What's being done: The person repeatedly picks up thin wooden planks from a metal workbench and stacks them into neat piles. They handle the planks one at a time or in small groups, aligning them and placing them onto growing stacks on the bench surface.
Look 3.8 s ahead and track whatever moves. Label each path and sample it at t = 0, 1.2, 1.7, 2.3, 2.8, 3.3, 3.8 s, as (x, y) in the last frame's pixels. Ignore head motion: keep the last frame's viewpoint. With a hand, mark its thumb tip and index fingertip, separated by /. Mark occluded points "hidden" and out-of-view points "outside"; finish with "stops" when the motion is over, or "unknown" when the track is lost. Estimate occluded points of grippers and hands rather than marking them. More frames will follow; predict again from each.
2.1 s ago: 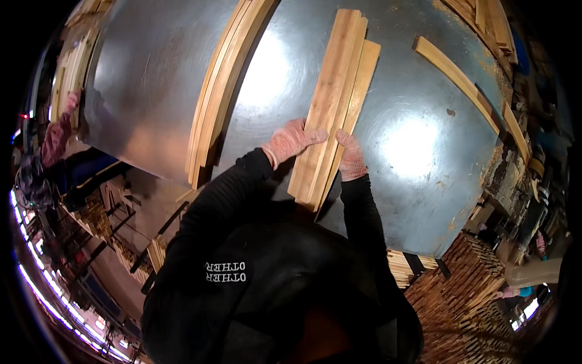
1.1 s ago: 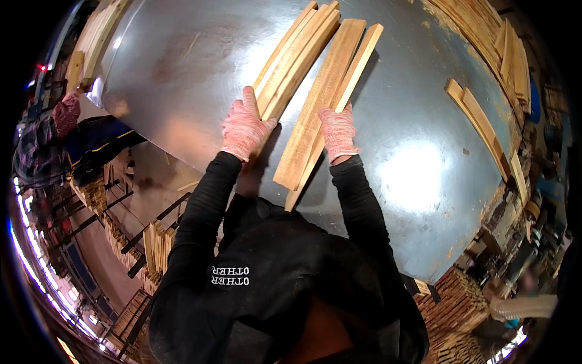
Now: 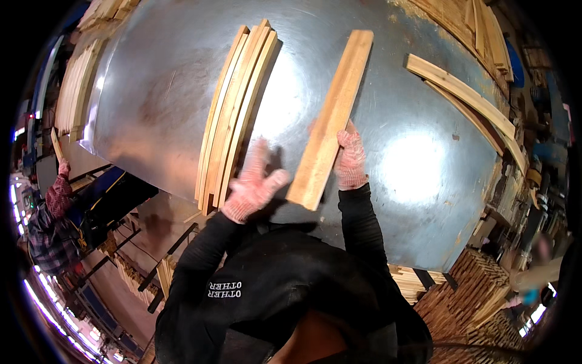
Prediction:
tan wooden plank: (333, 118) outside hidden hidden hidden hidden hidden
knotty yellow plank: hidden (396, 77) (337, 76) (323, 99) (296, 115) (274, 113) (244, 126)
reddish wooden plank: hidden hidden (461, 93) (440, 122) (350, 109) (345, 86) (343, 130)
orange-toned wooden plank: hidden hidden (472, 102) (472, 102) (409, 116) (359, 120) (335, 124)
left hand: (285, 176)/(267, 145) (136, 22)/(136, 25) (323, 112)/(323, 108) (319, 132)/(315, 126) (289, 155)/(288, 149) (271, 153)/(261, 146) (290, 168)/(272, 142)
right hand: (338, 133)/(332, 109) (405, 98)/(427, 75) (374, 69)/(382, 61) (410, 139)/(438, 136) (402, 141)/(419, 113) (343, 149)/(372, 112) (353, 137)/(330, 127)

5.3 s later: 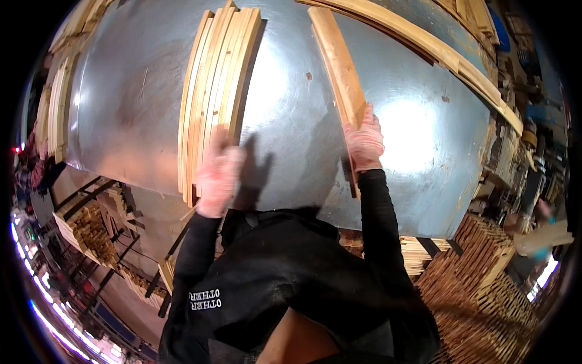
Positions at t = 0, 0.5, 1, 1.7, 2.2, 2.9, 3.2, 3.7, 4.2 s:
golden wooden plank: (346, 82) (290, 75) (261, 70) (272, 79) (201, 117) (102, 38) hidden hidden hidden
yellow wooden plank: hidden (325, 104) (309, 92) (281, 79) hidden hidden hidden hidden hidden
smooth wooden plank: hidden hidden hidden (414, 42) (267, 137) (258, 97) (258, 91) (242, 48) (136, 113)
left hand: (233, 148)/(217, 128) (291, 151)/(289, 144) (260, 146)/(258, 127) (273, 172)/(247, 147) (216, 187)/(218, 165) (102, 75)/(104, 72) (86, 24)/(83, 27) (244, 127)/(248, 109) (143, 135)/(126, 132)
right hand: (344, 118)/(365, 105) (312, 128)/(341, 95) (322, 101)/(311, 88) (366, 25)/(359, 1) (312, 114)/(336, 94) (270, 103)/(283, 99) (270, 105)/(283, 94) (298, 67)/(324, 39) (378, 100)/(389, 81)

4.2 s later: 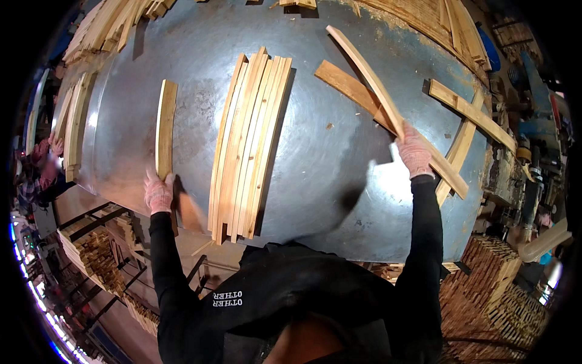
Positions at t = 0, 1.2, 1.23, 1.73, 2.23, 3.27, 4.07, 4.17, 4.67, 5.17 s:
bundle of wooden planks: (248, 146) (248, 146) (248, 146) (248, 146) (248, 146) (248, 146) (222, 143) (200, 128) (124, 89) (153, 142)
smooth wooden plank: (166, 150) (166, 156) (166, 156) (166, 156) (166, 156) (166, 156) (166, 156) (166, 156) (166, 156) (115, 142)
pale wooden plank: (373, 84) (303, 134) (303, 138) (301, 135) (315, 150) hidden hidden hidden hidden hidden
tan wooden plank: (436, 162) (318, 137) (314, 136) (311, 133) (324, 148) hidden hidden hidden hidden hidden
brown wooden plank: (356, 93) (356, 93) (356, 93) (356, 93) (360, 117) (336, 110) hidden hidden hidden hidden
light wooden plank: hidden (410, 81) (410, 81) (397, 70) (385, 126) (356, 141) hidden hidden hidden hidden
left hand: (170, 172)/(152, 168) (311, 180)/(313, 172) (315, 182)/(319, 173) (297, 176)/(323, 174) (334, 238)/(334, 225) (142, 14)/(147, 16) (213, 108)/(204, 97) (190, 105)/(192, 90) (115, 103)/(125, 87) (126, 181)/(119, 179)
right hand: (390, 143)/(399, 125) (314, 120)/(326, 109) (307, 124)/(322, 111) (401, 87)/(406, 57) (383, 158)/(401, 126) (342, 167)/(373, 144) (244, 95)/(261, 81) (221, 88)/(234, 74) (149, 88)/(165, 59) (178, 167)/(199, 137)

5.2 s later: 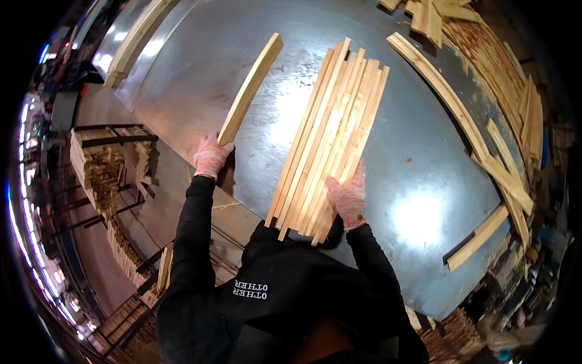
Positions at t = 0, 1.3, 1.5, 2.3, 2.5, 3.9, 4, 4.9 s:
bundle of wooden planks: (329, 146) (245, 48) (245, 48) (245, 48) (245, 48) hidden hidden hidden
smooth wooden plank: (247, 93) (248, 48) (258, 95) (356, 160) stops
yellow wooden plank: hidden hidden hidden (468, 167) (460, 181) (419, 187) (371, 164) (353, 159)
pinkish wooden plank: hidden hidden hidden hidden hidden (473, 139) (473, 152) (408, 188)
left hand: (235, 144)/(217, 133) (219, 118)/(209, 110) (231, 151)/(219, 137) (389, 212)/(379, 198) (431, 192)/(447, 164) (411, 231)/(406, 216) (366, 213)/(361, 197) (385, 189)/(387, 176)
right hand: (330, 178)/(358, 162) (262, 85)/(268, 63) (362, 133)/(373, 116) (441, 200)/(460, 193) (436, 233)/(454, 216) (479, 173)/(488, 164) (475, 180)/(486, 170) (445, 213)/(448, 213)

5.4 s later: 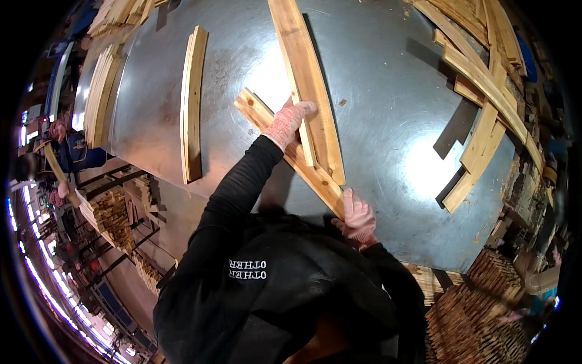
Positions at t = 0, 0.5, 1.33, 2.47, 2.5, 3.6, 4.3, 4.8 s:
red-streaked wooden plank: (296, 157) (381, 124) hidden hidden hidden hidden hidden hidden
pinkish wooden plank: (296, 86) (244, 77) (244, 90) (230, 104) stops
brown wooden plank: (314, 91) (270, 88) (258, 91) hidden hidden hidden hidden hidden
knotty yellow plank: hidden hidden hidden (487, 111) (486, 111) (350, 80) (290, 79) (264, 81)
reddish wooden plank: hidden hidden hidden hidden hidden (355, 40) (272, 40) (272, 40)
long wooden plank: hidden (460, 54) (460, 54) (460, 54) (460, 54) (460, 54) (460, 54) (380, 26)
left hand: (314, 105)/(309, 99) (263, 114)/(264, 104) (262, 133)/(247, 115) (412, 83)/(406, 73) (423, 83)/(418, 78) (362, 101)/(350, 98) (319, 117)/(310, 113) (293, 117)/(289, 114)
right hand: (337, 216)/(348, 190) (370, 202)/(379, 196) (390, 40)/(392, 35) (438, 119)/(460, 113) (450, 120)/(477, 117) (384, 110)/(408, 99) (369, 71)/(377, 52) (326, 26)/(335, 3)

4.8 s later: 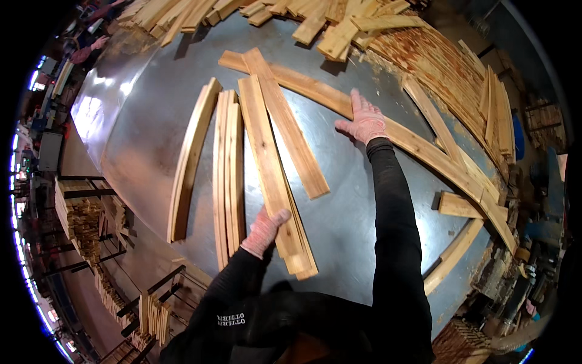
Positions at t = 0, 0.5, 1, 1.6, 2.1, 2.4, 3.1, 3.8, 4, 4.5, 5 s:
knotty yellow plank: (268, 168) (276, 172) (264, 188) (259, 190) (253, 200) (240, 195) hidden hidden hidden hidden hidden
reddish wooden plank: (286, 123) (286, 123) (274, 133) (274, 185) (269, 194) (252, 199) hidden hidden hidden hidden hidden
long wooden plank: (391, 130) (317, 146) (261, 140) hidden hidden hidden hidden hidden hidden hidden hidden
light wooden plank: hidden (415, 196) (415, 196) (412, 189) (284, 190) (256, 207) hidden hidden hidden hidden hidden
golden wooden plank: hidden hidden hidden hidden (436, 182) (436, 182) (385, 217) (430, 198) (412, 245) (377, 172) (350, 217)
orange-toned wooden plank: hidden hidden hidden hidden hidden hidden (501, 225) (453, 228) (413, 204) (336, 197) (340, 226)
tan wooden plank: hidden hidden hidden hidden hidden hidden (474, 216) (474, 216) (474, 216) (424, 177) (358, 205)
left hand: (288, 212)/(284, 203) (288, 219)/(281, 207) (276, 225)/(263, 215) (282, 226)/(247, 198) (231, 209)/(215, 205) (224, 226)/(195, 199) (344, 220)/(350, 221) (377, 215)/(377, 205) (371, 245)/(371, 222) (320, 244)/(314, 223) (320, 248)/(305, 218)
right hand: (340, 120)/(355, 95) (338, 208)/(338, 210) (277, 189)/(299, 178) (382, 217)/(413, 214) (269, 231)/(284, 214) (244, 258)/(252, 239) (404, 196)/(420, 189) (425, 227)/(433, 220) (386, 214)/(390, 208) (420, 188)/(430, 171) (334, 206)/(372, 190)

